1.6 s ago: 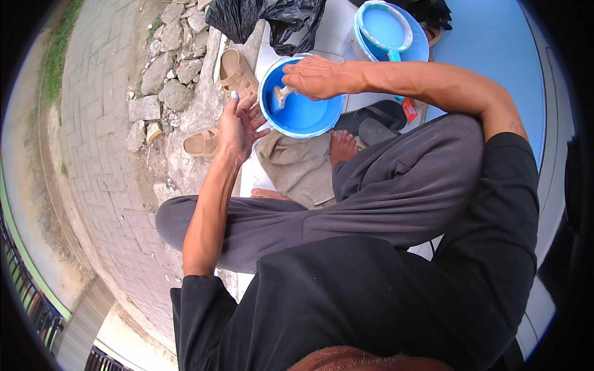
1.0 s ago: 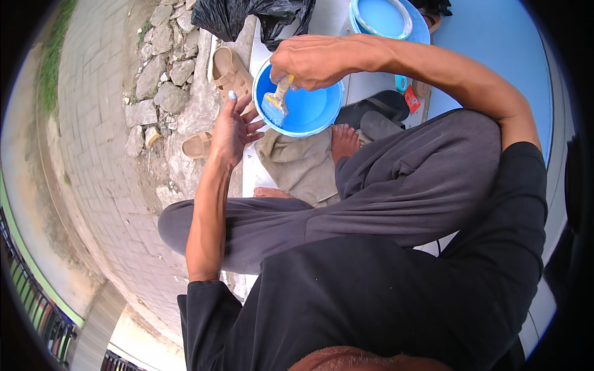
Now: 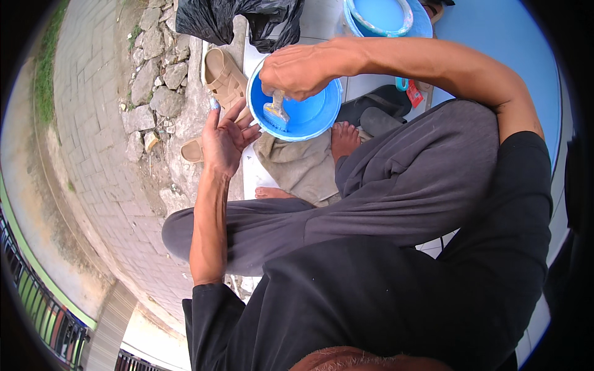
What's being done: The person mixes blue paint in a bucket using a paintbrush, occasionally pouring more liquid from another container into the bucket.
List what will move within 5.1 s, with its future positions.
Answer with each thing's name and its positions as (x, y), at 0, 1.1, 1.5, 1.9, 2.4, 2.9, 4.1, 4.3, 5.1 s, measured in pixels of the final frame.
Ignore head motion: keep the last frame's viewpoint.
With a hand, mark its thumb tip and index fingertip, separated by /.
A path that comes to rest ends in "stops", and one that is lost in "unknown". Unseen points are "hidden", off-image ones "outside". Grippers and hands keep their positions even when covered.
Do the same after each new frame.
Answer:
paintbrush with yellow handle: (277, 105) (302, 90) (297, 81) (301, 74) (287, 82) (306, 94) (287, 111) (280, 88) (281, 105)
left hand: (215, 104)/(250, 100) (220, 93)/(243, 96) (196, 96)/(225, 91) (222, 97)/(233, 92) (254, 97)/(257, 89) stops
right hand: (292, 90)/(283, 84) (312, 83)/(311, 77) (308, 73)/(305, 65) (310, 65)/(306, 56) (298, 76)/(296, 72) (312, 90)/(314, 86) (302, 105)/(299, 101) (297, 85)/(293, 78) (295, 101)/(293, 96)

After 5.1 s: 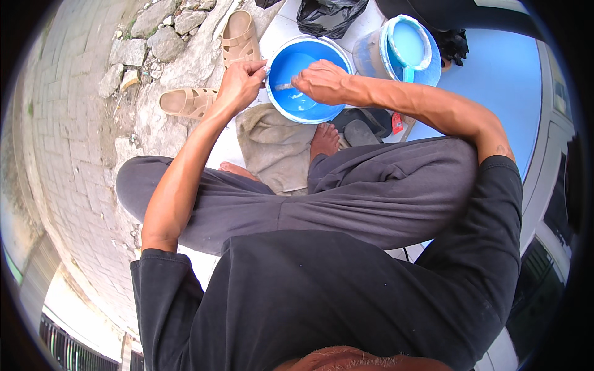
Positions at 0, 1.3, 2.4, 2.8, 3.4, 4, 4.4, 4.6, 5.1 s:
paintbrush with yellow handle: (288, 86) (310, 89) (292, 87) (298, 65) (296, 85) (302, 97) (295, 86) (294, 70) (300, 61)
right hand: (304, 87)/(301, 82) (319, 90)/(321, 89) (307, 86)/(308, 83) (313, 68)/(315, 66) (310, 86)/(312, 83) (315, 94)/(317, 89) (310, 85)/(312, 84) (310, 73)/(309, 69) (315, 68)/(316, 65)

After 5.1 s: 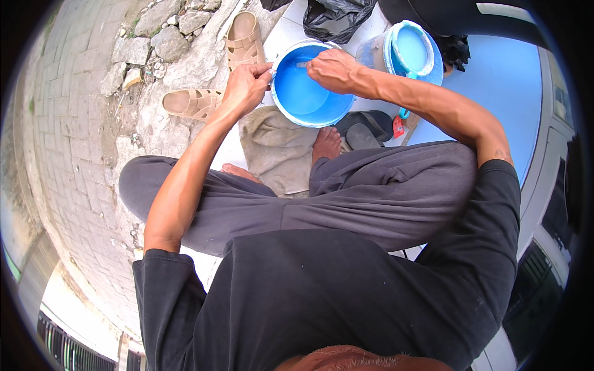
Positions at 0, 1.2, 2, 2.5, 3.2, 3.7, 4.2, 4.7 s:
paintbrush with yellow handle: (304, 65) (299, 101) (294, 66) (302, 105) (303, 65) (319, 95) (310, 88) (298, 88)
right hand: (319, 72)/(320, 69) (315, 98)/(318, 96) (309, 74)/(310, 70) (318, 102)/(316, 99) (317, 72)/(320, 69) (331, 92)/(331, 87) (319, 83)/(323, 78) (307, 84)/(315, 86)

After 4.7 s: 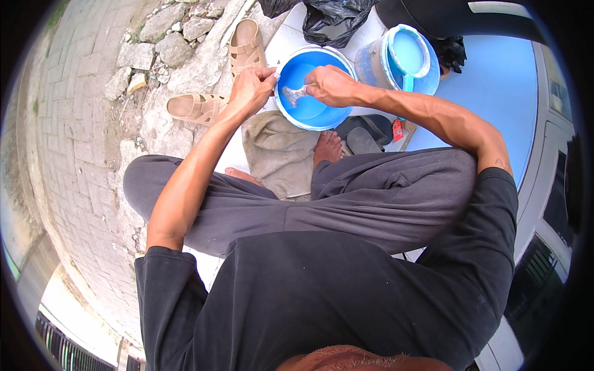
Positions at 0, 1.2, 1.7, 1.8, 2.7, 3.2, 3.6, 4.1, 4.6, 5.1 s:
paintbrush with yellow handle: (299, 93) (301, 85) (296, 92) (297, 91) (298, 102) (312, 93) (308, 107) (309, 88) (315, 83) (318, 106)
right hand: (307, 89)/(315, 91) (311, 75)/(324, 82) (304, 88)/(310, 90) (305, 88)/(311, 88) (305, 100)/(312, 99) (322, 88)/(321, 81) (316, 105)/(319, 99) (320, 86)/(323, 81) (326, 91)/(330, 90) (330, 103)/(330, 96)

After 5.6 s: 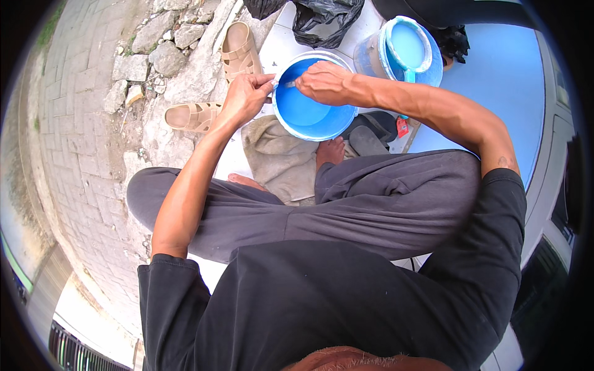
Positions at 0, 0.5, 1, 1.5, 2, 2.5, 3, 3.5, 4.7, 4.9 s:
paintbrush with yellow handle: (292, 84) (313, 114) (306, 106) (298, 82) (304, 92) (310, 103) (291, 90) (307, 102) (310, 72) (306, 72)
right hand: (309, 89)/(311, 84) (326, 108)/(326, 104) (319, 102)/(320, 99) (315, 89)/(316, 86) (323, 91)/(324, 89) (318, 98)/(322, 93) (308, 93)/(310, 89) (319, 100)/(323, 95) (328, 82)/(329, 80) (323, 83)/(323, 80)

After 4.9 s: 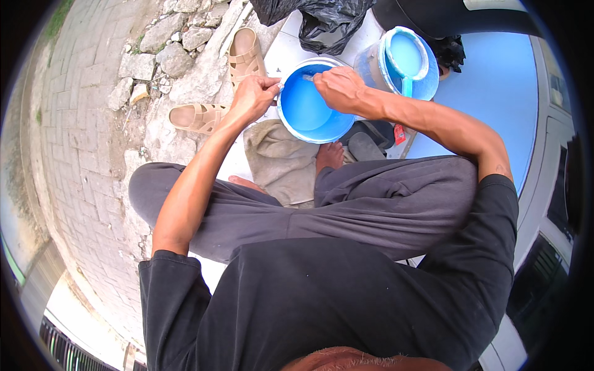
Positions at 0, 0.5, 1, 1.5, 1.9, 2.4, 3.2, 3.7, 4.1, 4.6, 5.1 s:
paintbrush with yellow handle: (310, 78) (315, 107) (326, 87) (327, 92) (316, 94) (295, 77) (284, 81) stops
turquoise plastic water dipper: (406, 56) (406, 56) (406, 56) (406, 56) (406, 56) (406, 56) (397, 54) (398, 53) (409, 56) (421, 67) (396, 71)
left hand: (280, 86)/(283, 82) (280, 86)/(284, 83) (281, 83)/(283, 80) (294, 83)/(288, 65) (319, 107)/(314, 92) (301, 83)/(290, 88) (290, 80)/(281, 79) stops
right hand: (326, 89)/(326, 86) (331, 108)/(329, 103) (343, 84)/(341, 77) (343, 89)/(343, 82) (327, 99)/(332, 86) (421, 71)/(434, 77) (393, 84)/(403, 88) (394, 82)/(402, 86) (407, 88)/(412, 92) (428, 110)/(433, 106) (419, 122)/(423, 114)

